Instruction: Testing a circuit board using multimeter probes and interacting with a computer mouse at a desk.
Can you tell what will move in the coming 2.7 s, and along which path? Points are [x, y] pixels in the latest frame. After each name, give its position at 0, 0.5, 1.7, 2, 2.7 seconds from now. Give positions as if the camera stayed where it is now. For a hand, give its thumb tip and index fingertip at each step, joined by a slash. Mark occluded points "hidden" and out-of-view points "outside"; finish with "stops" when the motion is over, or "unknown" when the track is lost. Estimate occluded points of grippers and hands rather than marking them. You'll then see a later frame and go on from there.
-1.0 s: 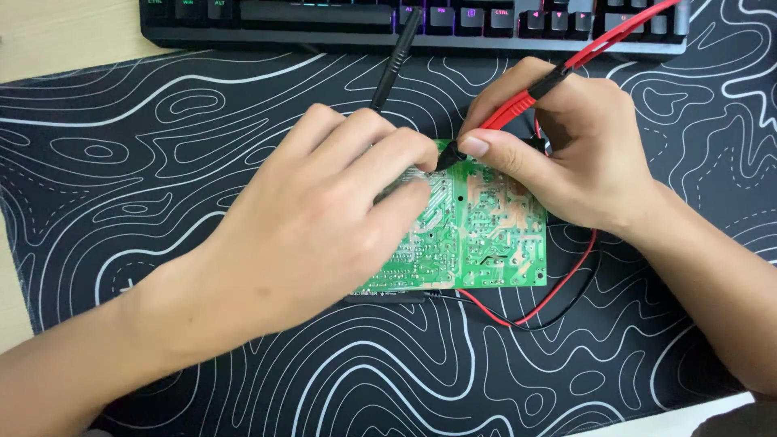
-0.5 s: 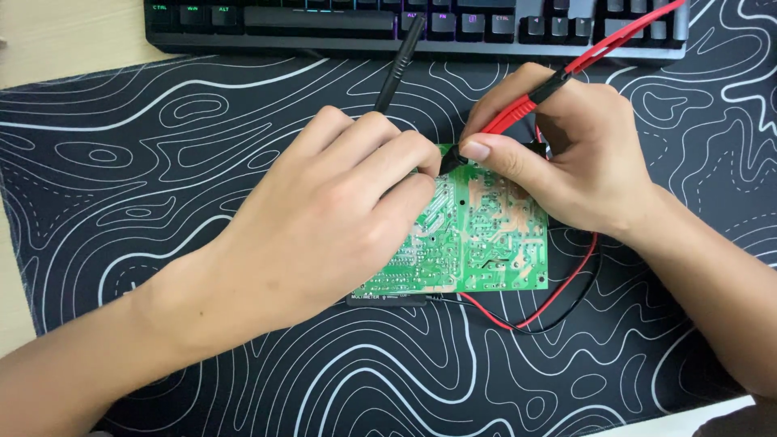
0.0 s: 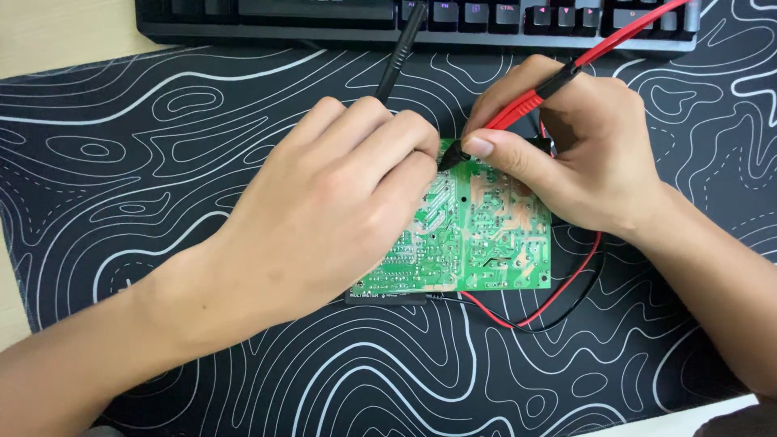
black multimeter probe: [391, 75] [364, 82] [364, 100] stops
left hand: [395, 158]/[406, 177] [396, 173]/[407, 185] [440, 244]/[407, 229] [443, 249]/[396, 237] [434, 237]/[399, 230]

